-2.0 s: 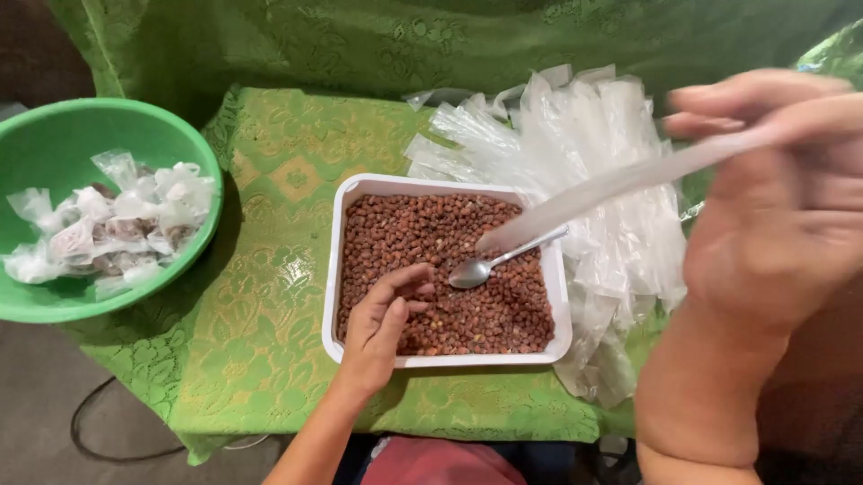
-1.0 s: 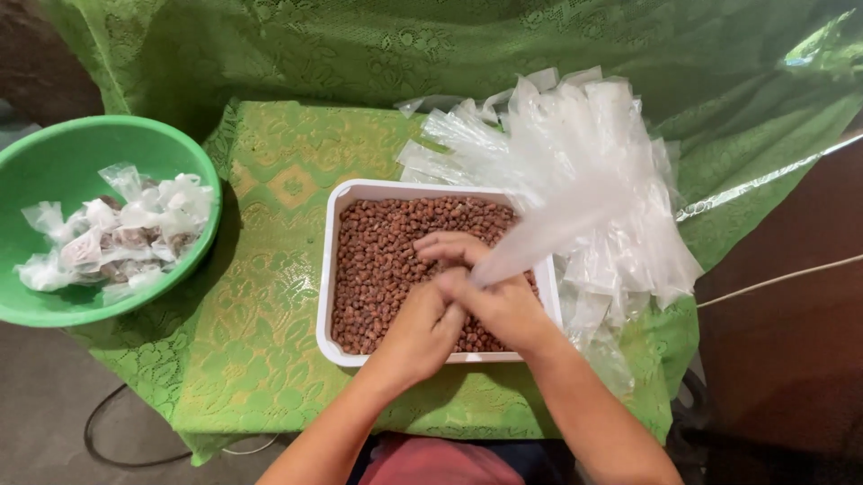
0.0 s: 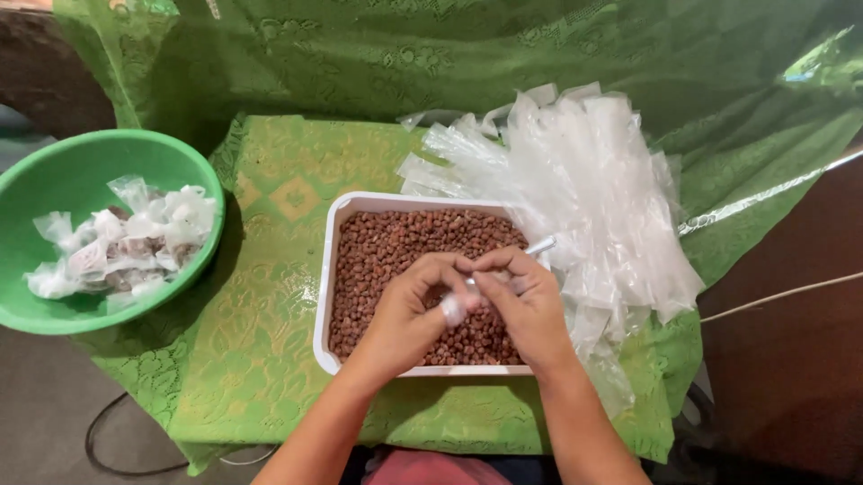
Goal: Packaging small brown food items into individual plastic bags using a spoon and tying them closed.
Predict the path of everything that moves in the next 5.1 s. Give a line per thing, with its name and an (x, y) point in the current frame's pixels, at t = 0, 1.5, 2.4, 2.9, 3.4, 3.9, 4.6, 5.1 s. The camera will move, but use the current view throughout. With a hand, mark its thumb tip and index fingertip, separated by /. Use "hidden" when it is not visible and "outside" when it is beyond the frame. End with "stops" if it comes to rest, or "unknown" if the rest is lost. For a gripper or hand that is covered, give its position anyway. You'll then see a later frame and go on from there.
metal spoon: (531, 251) (531, 251) (531, 251) (531, 251) (531, 251) (531, 251) (531, 251) (505, 268)
narrow clear plastic bag: (461, 299) (438, 297) (96, 122) (156, 183) stops
narrow clear plastic bag: hidden hidden hidden hidden hidden (654, 220) (434, 339) (450, 279)
left hand: (474, 301)/(471, 300) (434, 293)/(451, 296) (407, 346)/(389, 321) (419, 337)/(399, 301) (409, 337)/(392, 307) (409, 333)/(398, 310) (453, 387)/(441, 298) (442, 290)/(438, 251)
right hand: (469, 270)/(465, 262) (442, 309)/(437, 284) (102, 88)/(92, 79) (258, 148)/(252, 143) (659, 181)/(652, 169) (632, 188)/(650, 201) (431, 362)/(420, 349) (494, 264)/(491, 248)

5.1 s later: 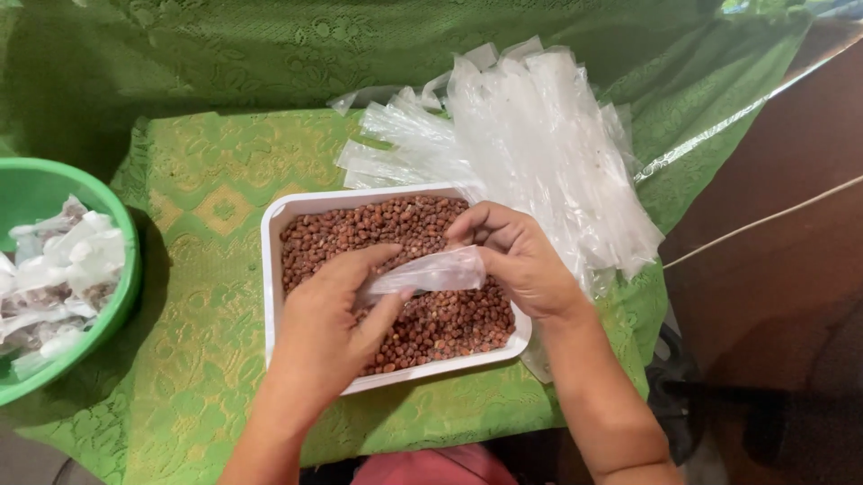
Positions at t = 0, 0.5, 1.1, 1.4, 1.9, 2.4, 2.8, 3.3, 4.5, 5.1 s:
metal spoon: (454, 261) (457, 263) (440, 267) (476, 251) (518, 244) (455, 269) (493, 257) (460, 284) (411, 275) (404, 274)
narrow clear plastic bag: (411, 279) (354, 287) (368, 302) (368, 305) (382, 307) (385, 306) (370, 296) (362, 298) (389, 307) (409, 191)
left hand: (404, 293)/(394, 250) (369, 295)/(395, 302) (388, 313)/(388, 303) (379, 315)/(394, 299) (386, 311)/(386, 341) (416, 316)/(424, 309) (397, 301)/(402, 305) (379, 293)/(383, 297) (414, 302)/(417, 279) (397, 286)/(384, 243)
right hand: (455, 255)/(450, 237) (504, 251)/(502, 251) (464, 267)/(456, 269) (516, 254)/(503, 254) (587, 225)/(563, 230) (503, 271)/(500, 269) (544, 262)/(557, 259) (501, 276)/(496, 285) (435, 325)/(425, 276) (449, 138)/(459, 125)

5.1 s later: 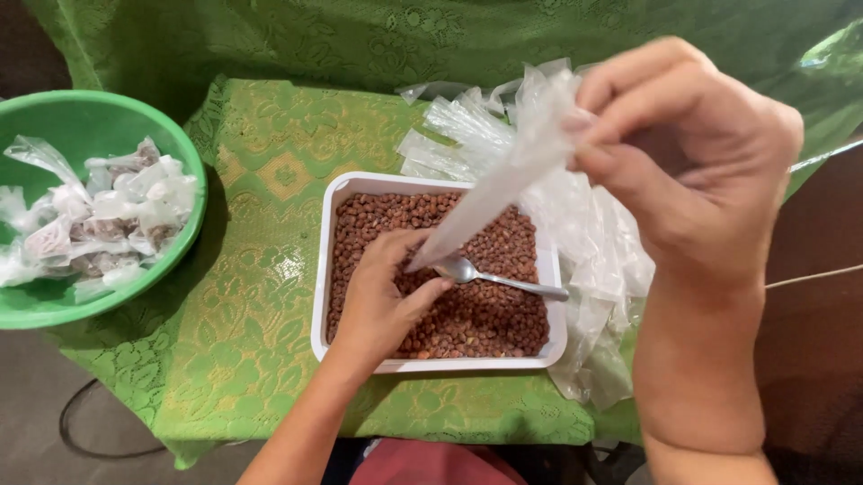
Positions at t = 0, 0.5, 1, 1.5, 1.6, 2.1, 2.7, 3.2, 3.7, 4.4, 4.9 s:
narrow clear plastic bag: (492, 189) (459, 180) (484, 245) (474, 292) (484, 300) (473, 269) (457, 258) (453, 276) (436, 274) (459, 285) (455, 288)
left hand: (448, 280)/(440, 236) (450, 251)/(475, 249) (463, 278)/(454, 282) (509, 261)/(502, 263) (517, 289)/(510, 289) (481, 267)/(477, 248) (459, 252)/(463, 249) (459, 277)/(464, 283) (444, 305)/(434, 271) (458, 308)/(458, 290) (445, 299)/(440, 278)
right hand: (575, 144)/(585, 133) (552, 180)/(598, 65) (523, 189)/(498, 220) (479, 315)/(467, 322) (471, 287)/(460, 312) (505, 236)/(496, 241) (464, 264)/(463, 259) (465, 300)/(462, 279) (491, 264)/(487, 271) (475, 291)/(472, 290) (480, 293)/(479, 299)

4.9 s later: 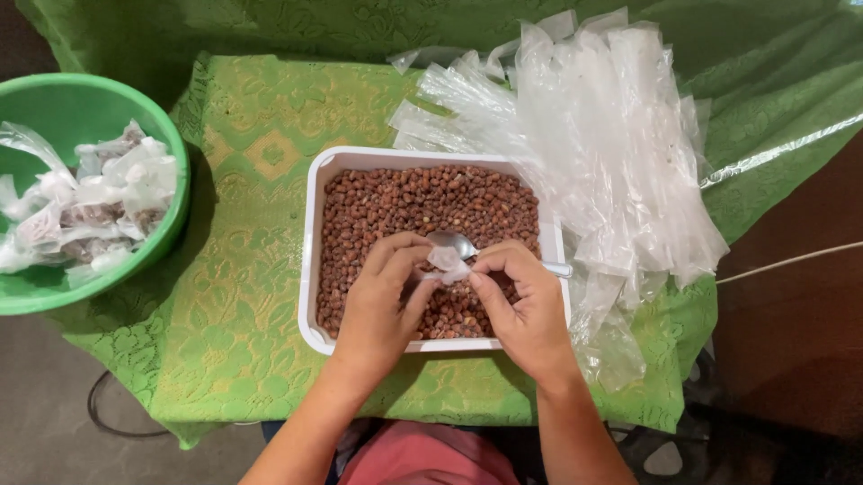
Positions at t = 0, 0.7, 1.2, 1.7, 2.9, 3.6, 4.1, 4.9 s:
metal spoon: (472, 251) (472, 251) (472, 251) (472, 251) (472, 251) (479, 254) (507, 263) (474, 247)
narrow clear plastic bag: (446, 265) (432, 284) (371, 235) (143, 178) stops
narrow clear plastic bag: hidden hidden hidden hidden (438, 242) (356, 224) (374, 277) (364, 288)
left hand: (439, 277)/(432, 256) (424, 301)/(424, 272) (369, 270)/(360, 255) (225, 186)/(153, 142) (409, 248)/(444, 230) (344, 241)/(370, 245) (364, 281)/(391, 274) (363, 269)/(377, 289)
right hand: (473, 270)/(472, 276) (461, 281)/(458, 288) (483, 245)/(474, 242) (594, 198)/(592, 186) (506, 229)/(506, 235) (506, 248)/(506, 238) (540, 280)/(539, 277) (509, 235)/(494, 231)

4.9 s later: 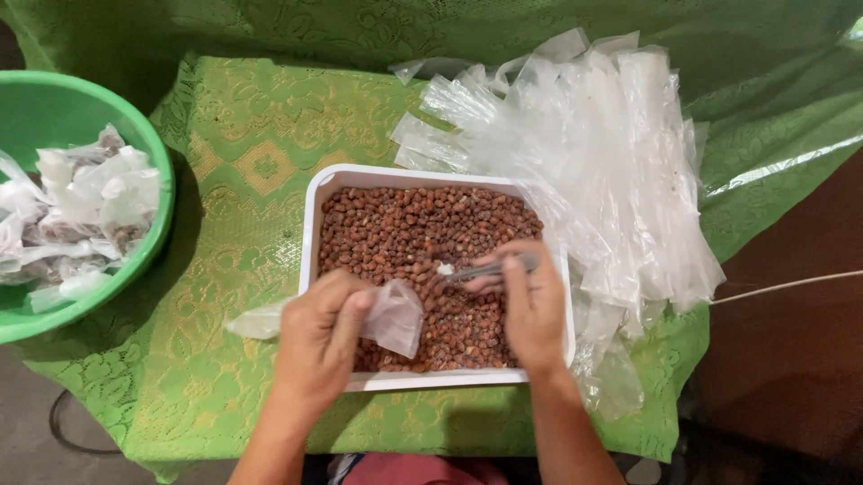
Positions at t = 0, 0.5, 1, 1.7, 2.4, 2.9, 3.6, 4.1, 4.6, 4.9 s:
metal spoon: (483, 271) (503, 292) (557, 284) (529, 289) (551, 298) (431, 292) stops
narrow clear plastic bag: (367, 313) (371, 324) (389, 325) (381, 310) (387, 308) (385, 310) (437, 267) (525, 236) (524, 248) (610, 275)
left hand: (366, 294)/(380, 313) (408, 335)/(410, 311) (407, 308)/(420, 316) (376, 292)/(404, 296) (384, 298)/(409, 294) (382, 298)/(406, 296) (316, 330)/(319, 251) (338, 317)/(340, 248) (355, 310)/(349, 250) (381, 317)/(366, 247)
right hand: (517, 257)/(501, 251) (551, 266)/(541, 256) (649, 256)/(646, 245) (583, 272)/(576, 258) (656, 299)/(668, 285) (565, 267)/(618, 208) (543, 225)/(547, 225) (665, 188)/(663, 206) (664, 207)/(675, 220) (708, 245)/(710, 247)

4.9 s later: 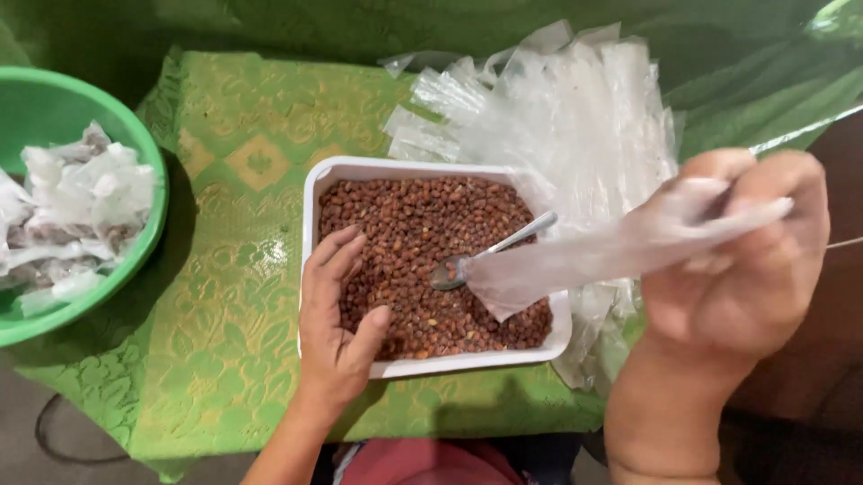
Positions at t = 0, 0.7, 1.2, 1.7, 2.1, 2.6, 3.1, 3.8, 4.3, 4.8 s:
narrow clear plastic bag: (607, 253) (489, 208) (471, 263) (501, 246) (458, 260) (490, 319) (517, 303) (462, 259) (481, 247) (476, 266)
left hand: (386, 308)/(365, 240) (457, 307)/(448, 305) (434, 287)/(452, 265) (453, 305)/(456, 302) (415, 246)/(432, 240) (462, 292)/(519, 259) (485, 292)/(467, 282) (480, 240)/(477, 246) (496, 258)/(482, 244) (494, 271)/(490, 253)
right hand: (696, 219)/(698, 221) (437, 257)/(427, 242) (554, 197)/(506, 240) (438, 271)/(422, 244) (526, 240)/(496, 266) (534, 355)/(519, 368) (581, 315)/(547, 325) (510, 197)/(490, 234) (500, 176)/(492, 202) (506, 243)/(507, 243)

